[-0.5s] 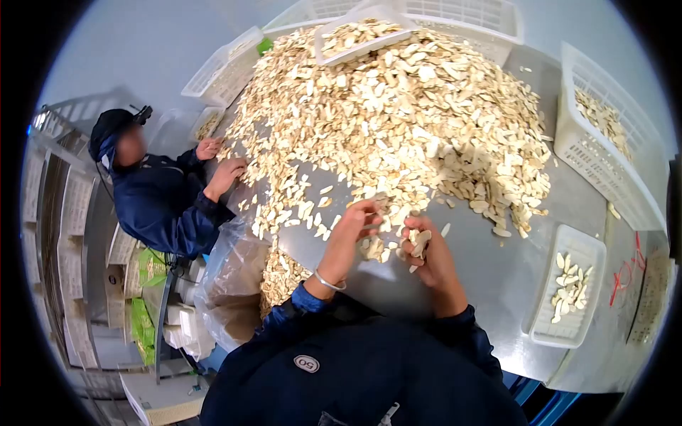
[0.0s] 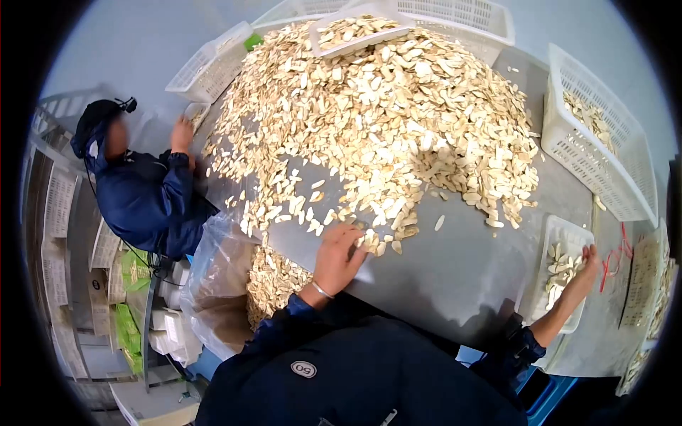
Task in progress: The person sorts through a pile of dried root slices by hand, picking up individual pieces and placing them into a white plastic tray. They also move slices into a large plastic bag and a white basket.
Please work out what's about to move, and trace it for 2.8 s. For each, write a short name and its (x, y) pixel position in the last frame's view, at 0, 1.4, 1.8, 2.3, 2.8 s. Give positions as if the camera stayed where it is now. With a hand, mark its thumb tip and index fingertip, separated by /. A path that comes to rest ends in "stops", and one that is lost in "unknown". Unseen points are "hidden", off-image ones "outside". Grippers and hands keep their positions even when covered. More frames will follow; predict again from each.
small cluster of dried root slices: (371, 244) (346, 251) (356, 257) hidden hidden
left hand: (364, 248)/(360, 232) (336, 257)/(334, 250) (382, 298)/(391, 283) (352, 254)/(361, 254) (366, 264)/(377, 258)
right hand: (592, 257)/(591, 248) (358, 238)/(370, 236) (361, 232)/(371, 234) (382, 205)/(381, 196) (365, 213)/(373, 208)

